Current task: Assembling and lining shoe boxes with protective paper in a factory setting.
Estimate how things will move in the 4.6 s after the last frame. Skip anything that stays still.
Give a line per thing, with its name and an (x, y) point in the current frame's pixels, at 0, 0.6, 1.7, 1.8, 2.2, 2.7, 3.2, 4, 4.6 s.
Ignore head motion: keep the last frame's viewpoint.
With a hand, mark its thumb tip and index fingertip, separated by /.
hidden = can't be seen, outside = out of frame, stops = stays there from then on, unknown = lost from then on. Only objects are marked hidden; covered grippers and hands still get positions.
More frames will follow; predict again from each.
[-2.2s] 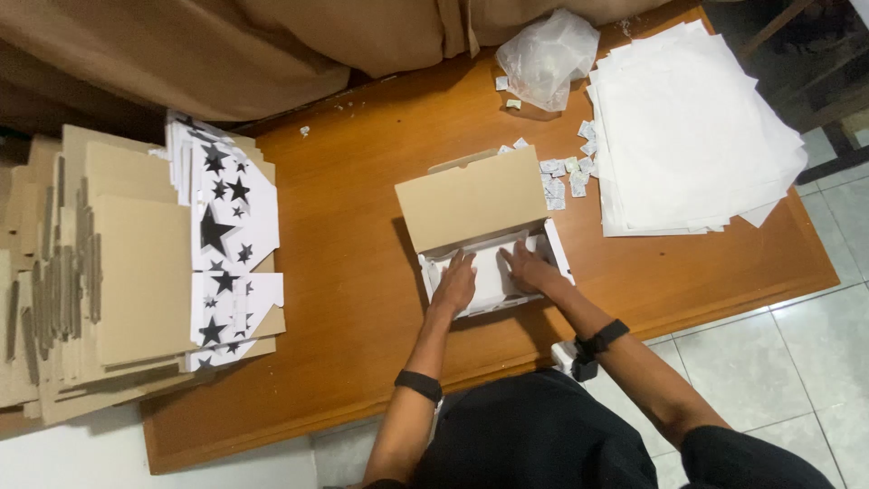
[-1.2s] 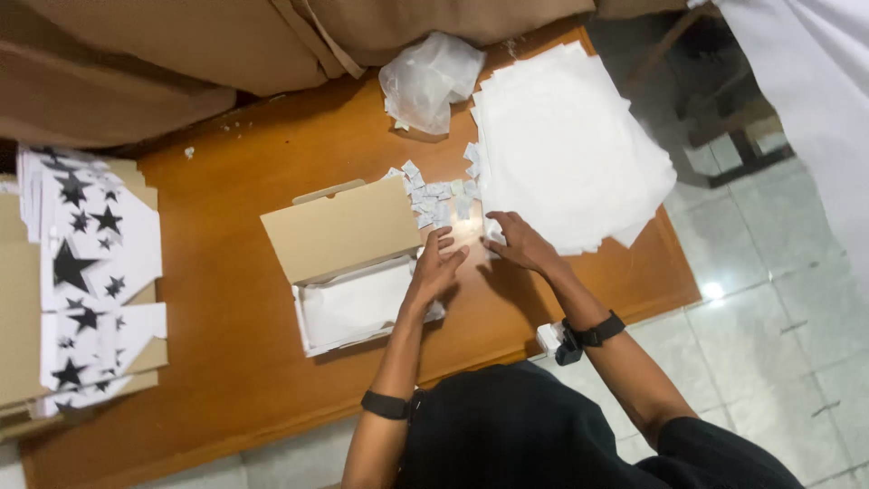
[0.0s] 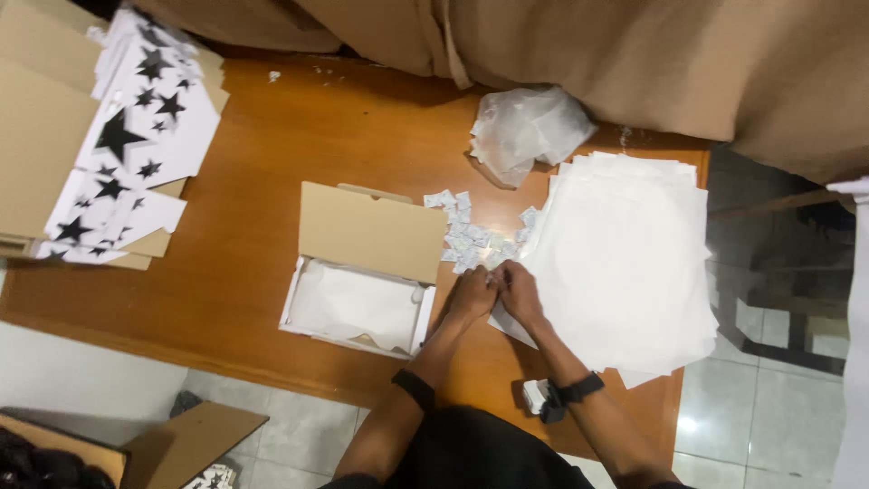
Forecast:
star-patterned shoe box: (364, 277) (364, 277) (363, 276) (361, 279) (340, 295) (316, 306) (323, 298) (335, 300) (330, 302)
small silica gel packet: (492, 274) (390, 297) (345, 291) (345, 291) (345, 291) hidden hidden hidden hidden
left hand: (495, 278)/(485, 275) (384, 289)/(383, 287) (305, 231)/(286, 200) (302, 227)/(287, 198) (244, 235)/(271, 233) (251, 313)/(261, 297) (282, 333)/(294, 319) (294, 339)/(305, 332) (304, 340)/(305, 331)
right hand: (498, 278)/(498, 273) (397, 289)/(401, 289) (423, 263)/(459, 243) (418, 263)/(454, 238) (443, 269)/(425, 274) (331, 341)/(351, 314) (314, 345)/(317, 321) (320, 360)/(319, 339) (321, 357)/(309, 336)

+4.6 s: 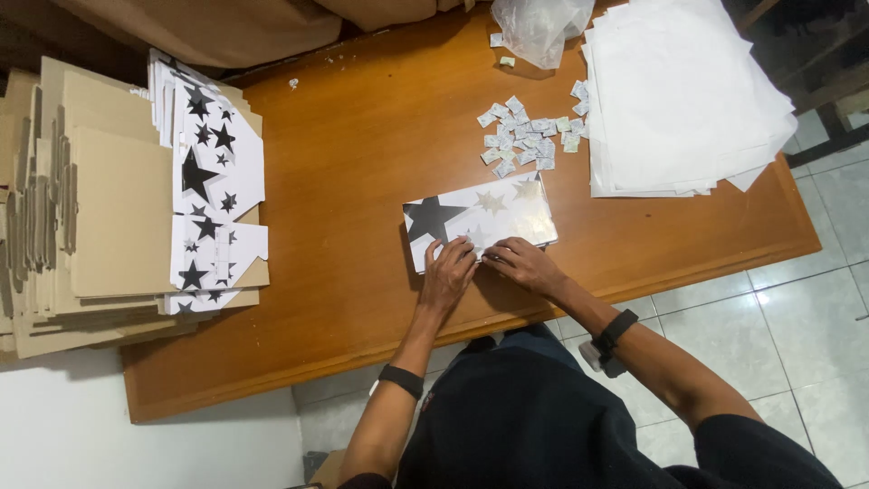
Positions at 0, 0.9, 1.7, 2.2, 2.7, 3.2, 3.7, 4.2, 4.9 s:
star-patterned shoe box: (479, 223) (477, 218) (470, 232) (471, 253) (329, 300) outside outside hidden hidden
left hand: (475, 266)/(473, 257) (472, 258)/(472, 250) (563, 273)/(495, 270) (534, 285)/(475, 296) (416, 352)/(350, 373) (230, 413)/outside outside outside unknown
right hand: (502, 270)/(483, 256) (492, 258)/(491, 250) (523, 183)/(508, 179) (533, 249)/(499, 212) (431, 277)/(401, 241) (269, 296)/(228, 258) (73, 267)/outside outside outside

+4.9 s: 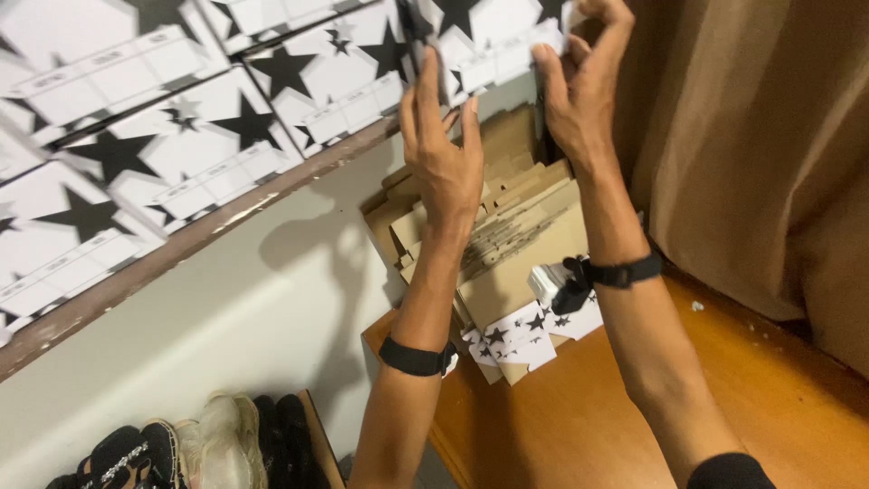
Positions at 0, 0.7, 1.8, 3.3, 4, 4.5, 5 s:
star-patterned shoe box: (492, 34) outside (471, 33) hidden hidden hidden hidden
star-patterned shoe box: (523, 296) (523, 296) (523, 296) (580, 296) (672, 382) (758, 442) outside
left hand: (473, 104)/(433, 55) (497, 120)/(448, 62) (470, 339)/(457, 299) (532, 370)/(523, 357) (604, 442)/(603, 401) outside outside
right hand: (538, 47)/outside (493, 67)/(504, 22) (544, 275)/(551, 237) (550, 326)/(550, 313) (714, 366)/(724, 358) outside outside

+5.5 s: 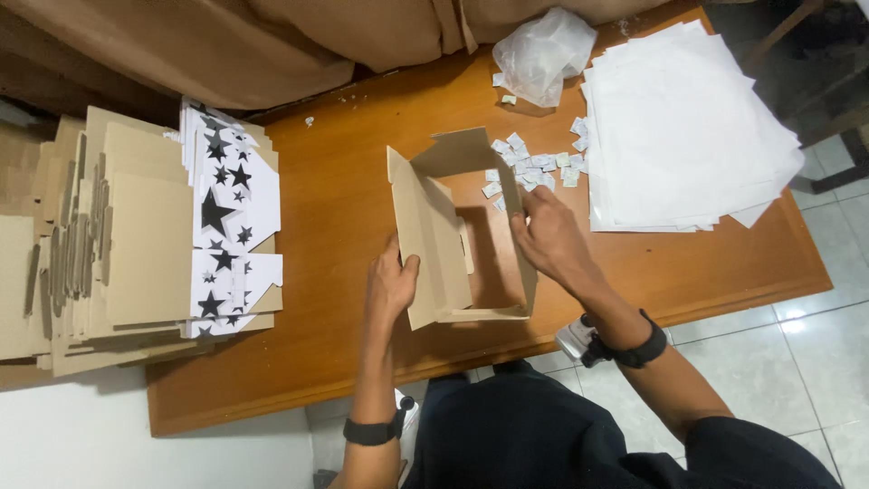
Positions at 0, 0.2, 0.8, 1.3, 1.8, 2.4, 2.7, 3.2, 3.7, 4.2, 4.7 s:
star-patterned shoe box: (459, 234) (449, 237) (430, 236) (430, 233) (440, 237) (448, 242) stops
left hand: (412, 258)/(406, 229) (406, 258)/(390, 223) (423, 261)/(395, 223) (420, 249)/(401, 219) (446, 257)/(420, 222) (456, 262)/(429, 229) (453, 258)/(428, 226) (457, 258)/(436, 225) (457, 261)/(438, 225) stops
right hand: (517, 214)/(517, 201) (489, 220)/(492, 212) (420, 219)/(436, 193) (426, 235)/(433, 201) (444, 248)/(447, 213) (456, 237)/(464, 202) (466, 282)/(472, 224) (471, 308)/(469, 271) (468, 280)/(478, 274) (471, 276)/(481, 271) (464, 279)/(469, 256)

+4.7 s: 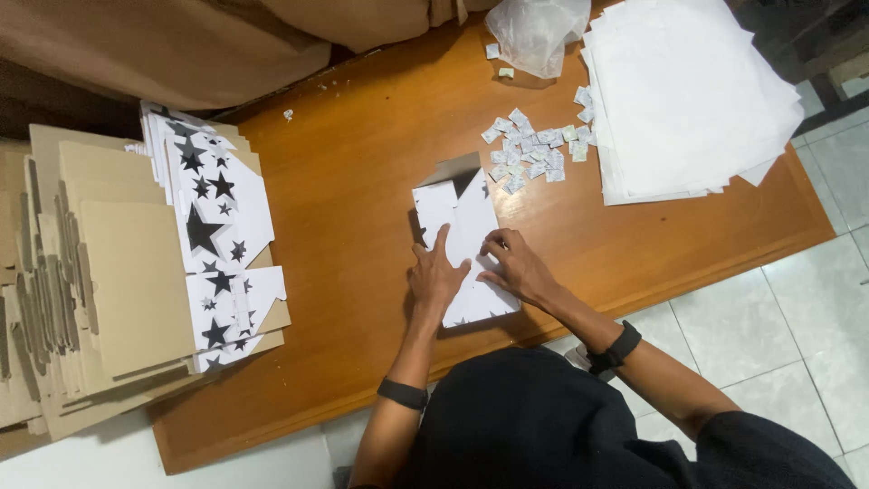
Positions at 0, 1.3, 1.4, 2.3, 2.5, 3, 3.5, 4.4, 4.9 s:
star-patterned shoe box: (464, 244) (470, 250) (469, 250) (469, 251) (464, 251) (461, 258) (445, 220) (514, 208) (537, 222)
left hand: (470, 265)/(444, 226) (468, 263)/(444, 225) (467, 263)/(445, 226) (472, 264)/(444, 228) (466, 259)/(436, 227) (460, 203)/(429, 184) (400, 205)/(357, 194) (474, 291)/(445, 252) (519, 298)/(492, 265)
right hand: (482, 279)/(484, 254) (481, 213)/(461, 214) (480, 216)/(460, 215) (489, 237)/(498, 203) (498, 274)/(517, 241) (504, 278)/(509, 292) (511, 253)/(522, 222) (595, 257)/(625, 230) (630, 271)/(638, 218)

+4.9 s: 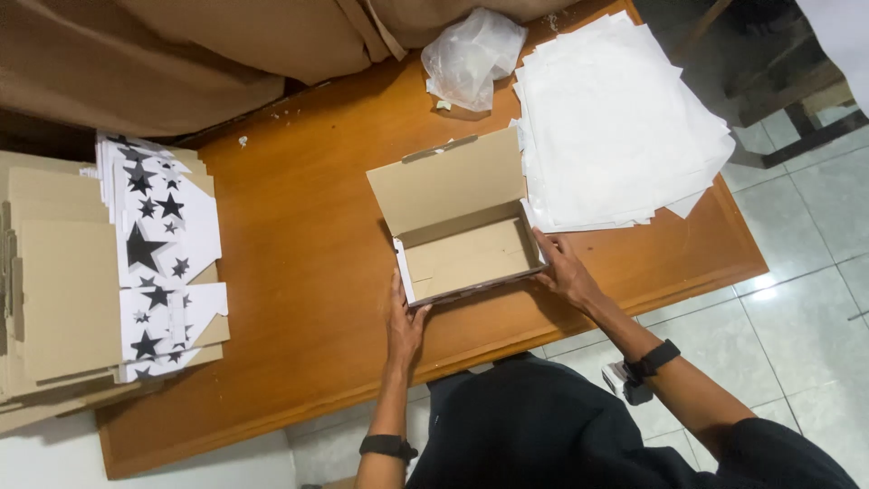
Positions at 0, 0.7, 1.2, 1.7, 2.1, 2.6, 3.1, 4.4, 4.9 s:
star-patterned shoe box: (462, 234) (461, 238) (463, 233) (471, 218) stops
white lining paper sheet: (616, 125) (616, 125) (616, 125) (616, 125) (616, 125) (599, 124) (596, 125) (544, 204) (476, 247)
left hand: (428, 304)/(400, 273) (425, 288)/(410, 271) (447, 295)/(419, 269) (595, 237)/(561, 202) (621, 165)/(588, 146) (563, 156)/(538, 147) (565, 159)/(542, 144) (403, 232)/(447, 190) (349, 270)/(387, 258)
right hand: (534, 277)/(536, 226) (522, 268)/(536, 228) (567, 265)/(582, 228) (665, 221)/(682, 186) (673, 159)/(678, 133) (638, 127)/(654, 100) (633, 132)/(647, 106) (680, 177)/(650, 158) (561, 209)/(578, 209)

